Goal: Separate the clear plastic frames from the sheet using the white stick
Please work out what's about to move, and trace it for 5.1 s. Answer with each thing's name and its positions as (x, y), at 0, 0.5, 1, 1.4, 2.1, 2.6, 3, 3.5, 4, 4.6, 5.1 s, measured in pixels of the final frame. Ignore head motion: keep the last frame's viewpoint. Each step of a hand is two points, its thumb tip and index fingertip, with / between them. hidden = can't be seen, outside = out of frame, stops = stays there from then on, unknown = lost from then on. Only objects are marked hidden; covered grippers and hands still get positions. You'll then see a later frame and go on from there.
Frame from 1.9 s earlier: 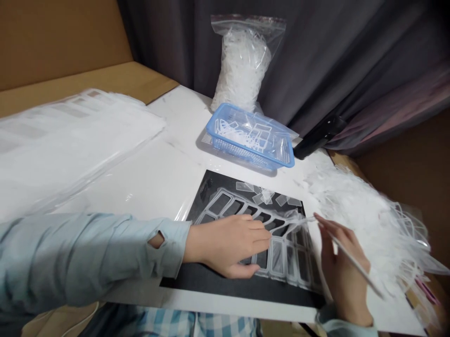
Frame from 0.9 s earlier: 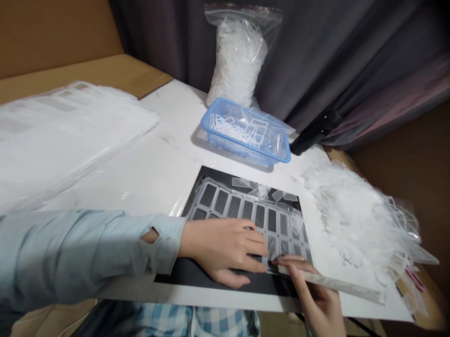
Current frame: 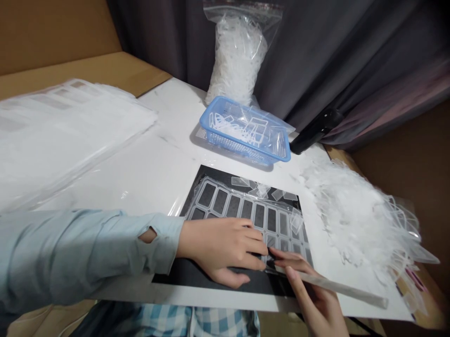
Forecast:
white stick tool: (323, 283) (291, 306) (296, 307) (368, 287) (315, 259) (310, 255) (290, 277) (376, 280) (347, 281) (316, 282) (309, 260)
right hand: (287, 271)/(274, 270) (273, 293)/(264, 268) (276, 276)/(267, 260) (339, 257)/(332, 239) (281, 244)/(272, 237) (275, 242)/(266, 236) (267, 243)/(256, 232) (340, 236)/(333, 224) unknown

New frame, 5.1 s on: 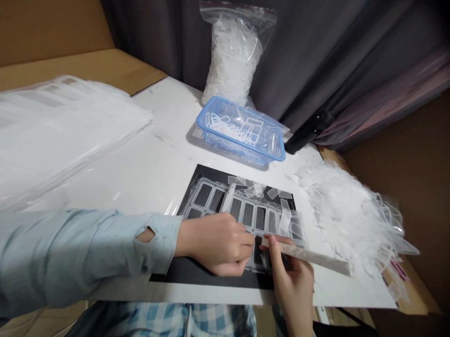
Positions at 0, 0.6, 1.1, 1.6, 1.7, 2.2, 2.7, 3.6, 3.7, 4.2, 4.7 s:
white stick tool: (302, 254) (304, 288) (285, 293) (352, 307) (377, 312) (332, 275) (316, 260) (310, 303) (308, 302) (319, 299) (379, 306)
left hand: (246, 256)/(244, 254) (245, 256)/(243, 254) (244, 257)/(237, 257) (242, 254)/(236, 255) (242, 254)/(235, 255) (247, 261)/(263, 255) (248, 261)/(266, 251) (249, 261)/(263, 256) (248, 262)/(260, 257) (247, 261)/(259, 258) (245, 262)/(258, 261)
right hand: (271, 241)/(264, 245) (267, 266)/(257, 263) (264, 261)/(255, 244) (323, 273)/(312, 255) (349, 280)/(334, 261) (294, 251)/(283, 245) (285, 242)/(275, 244) (280, 274)/(269, 262) (277, 273)/(267, 256) (294, 264)/(286, 248) (353, 268)/(349, 247)

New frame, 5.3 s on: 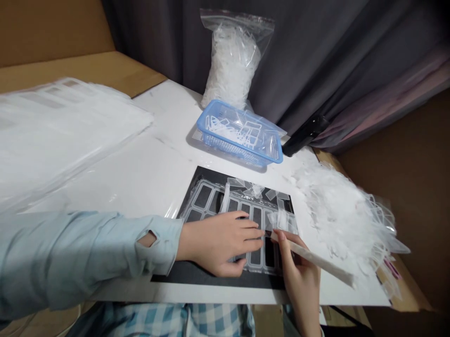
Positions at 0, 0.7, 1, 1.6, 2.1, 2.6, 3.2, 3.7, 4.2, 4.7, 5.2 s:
white stick tool: (307, 255) (297, 228) (296, 226) (300, 246) (378, 271) (309, 253) (301, 241) (295, 239) (293, 259) (310, 255) (299, 248)
left hand: (247, 262)/(264, 248) (247, 261)/(261, 254) (246, 262)/(262, 254) (246, 261)/(260, 254) (245, 261)/(259, 251) (248, 266)/(262, 244) (247, 268)/(259, 251) (247, 268)/(257, 248) (246, 264)/(255, 242) (245, 263)/(255, 240) (247, 262)/(253, 238)
right hand: (281, 236)/(274, 235) (274, 217)/(268, 217) (275, 214)/(269, 214) (282, 228)/(274, 221) (347, 231)/(340, 221) (282, 238)/(275, 237) (274, 231)/(267, 229) (270, 226)/(261, 220) (273, 233)/(263, 223) (280, 235)/(270, 225) (271, 233)/(264, 230)

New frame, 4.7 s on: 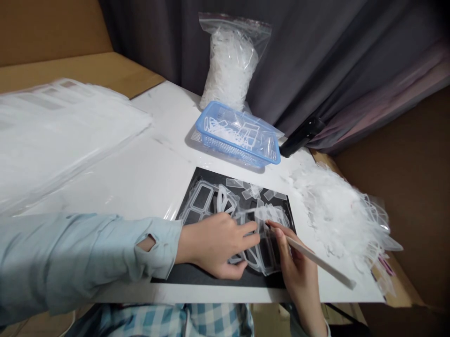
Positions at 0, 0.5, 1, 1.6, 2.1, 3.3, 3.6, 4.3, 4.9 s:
white stick tool: (308, 254) (297, 247) (298, 247) (297, 260) (297, 254) (348, 258) (341, 273) (306, 269) (286, 304)
right hand: (279, 234)/(269, 225) (270, 233)/(263, 230) (273, 232)/(265, 231) (269, 239)/(258, 231) (269, 236)/(259, 229) (322, 228)/(315, 219) (299, 244)/(288, 236) (274, 252)/(265, 252) (267, 271)/(257, 254)

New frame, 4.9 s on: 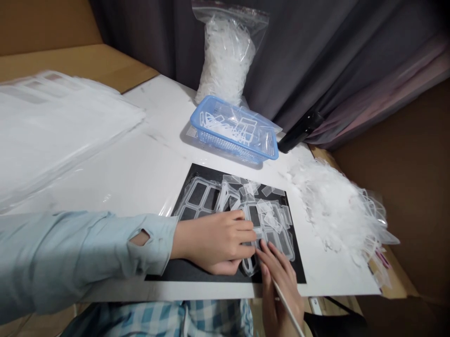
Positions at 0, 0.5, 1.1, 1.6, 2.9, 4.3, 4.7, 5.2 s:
white stick tool: (283, 299) (301, 295) (337, 288) (312, 279) (289, 291) (301, 252) (294, 245) (294, 235)
left hand: (243, 258)/(246, 255) (241, 258)/(248, 254) (238, 259)/(245, 253) (239, 265)/(257, 245) (240, 264)/(253, 247) (252, 270)/(256, 240) (250, 264)/(254, 237) (251, 262)/(253, 235)
right hand: (263, 267)/(254, 250) (280, 263)/(273, 247) (315, 256)/(306, 241) (278, 252)/(268, 246) (266, 258)/(259, 243) (272, 234)/(263, 231) (268, 229)/(260, 224) (270, 220)/(262, 221)

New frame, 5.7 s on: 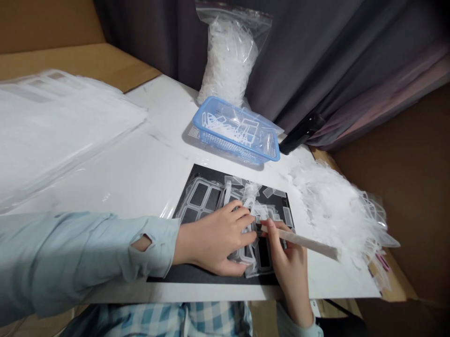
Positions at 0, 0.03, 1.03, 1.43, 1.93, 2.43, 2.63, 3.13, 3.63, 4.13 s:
white stick tool: (295, 239) (297, 240) (293, 257) (283, 265) (290, 260) (351, 266) (347, 260) (308, 242) (306, 238) (302, 239)
left hand: (250, 264)/(254, 237) (249, 264)/(254, 237) (248, 263)/(252, 237) (248, 262)/(251, 236) (248, 264)/(252, 236) (248, 263)/(253, 237) (246, 264)/(248, 240) (246, 268)/(257, 233) (246, 267)/(258, 234) (250, 268)/(262, 228)
right hand: (270, 225)/(263, 226) (271, 225)/(264, 227) (267, 235)/(259, 231) (261, 233)/(255, 221) (268, 231)/(261, 221) (323, 228)/(318, 218) (320, 228)/(311, 219) (282, 223)/(276, 222) (278, 222)/(273, 223) (275, 223)/(269, 224)

